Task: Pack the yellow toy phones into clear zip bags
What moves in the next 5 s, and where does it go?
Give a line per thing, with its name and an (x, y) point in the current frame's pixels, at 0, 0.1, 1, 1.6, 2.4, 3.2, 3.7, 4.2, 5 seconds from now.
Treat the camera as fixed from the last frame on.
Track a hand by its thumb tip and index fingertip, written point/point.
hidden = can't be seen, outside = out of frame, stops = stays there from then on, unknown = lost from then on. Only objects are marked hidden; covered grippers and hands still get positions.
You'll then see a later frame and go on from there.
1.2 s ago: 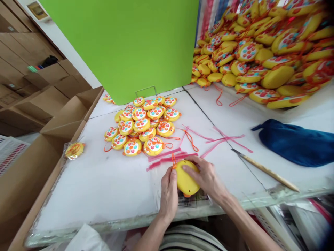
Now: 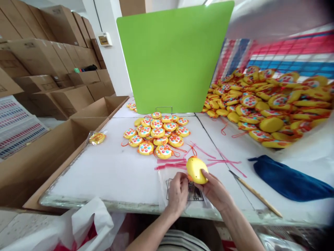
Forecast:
yellow toy phone with orange cord: (197, 170) (197, 170) (198, 168) (202, 145) (202, 186) (187, 166) (187, 169) (185, 191) (187, 191)
pink peel-off strip: hidden hidden hidden hidden hidden hidden (171, 160) (177, 162) (201, 162)
left hand: (185, 178)/(188, 178) (187, 184)/(192, 181) (181, 178)/(183, 178) (180, 178)/(183, 172) (176, 178)/(181, 172) (182, 177)/(185, 179) (168, 165)/(167, 166) (174, 164)/(174, 169) (173, 171)/(176, 173)
right hand: (199, 169)/(197, 170) (200, 169)/(198, 168) (200, 162)/(198, 162) (202, 146)/(201, 143) (205, 181)/(209, 179) (188, 166)/(189, 159) (191, 170)/(191, 161) (184, 170)/(188, 178) (209, 159)/(210, 161)

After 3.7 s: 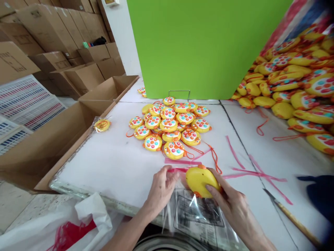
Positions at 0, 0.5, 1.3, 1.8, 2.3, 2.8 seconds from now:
yellow toy phone with orange cord: (202, 181) (197, 213) (200, 213) (201, 209) (201, 210) (132, 151)
clear plastic bag with printed label: (194, 208) (196, 208) (197, 209) (202, 206) (201, 210) (131, 151)
pink peel-off strip: (183, 170) (191, 175) (225, 176) (236, 175) stops
left hand: (177, 172)/(176, 171) (185, 173)/(185, 178) (183, 180)/(186, 184) (184, 180)/(185, 184) (176, 181)/(178, 186) (116, 158)/(111, 155)
right hand: (209, 186)/(208, 169) (198, 184)/(201, 192) (236, 171)/(236, 173) (219, 180)/(217, 179) (220, 188)/(217, 193) (218, 200)/(215, 195)

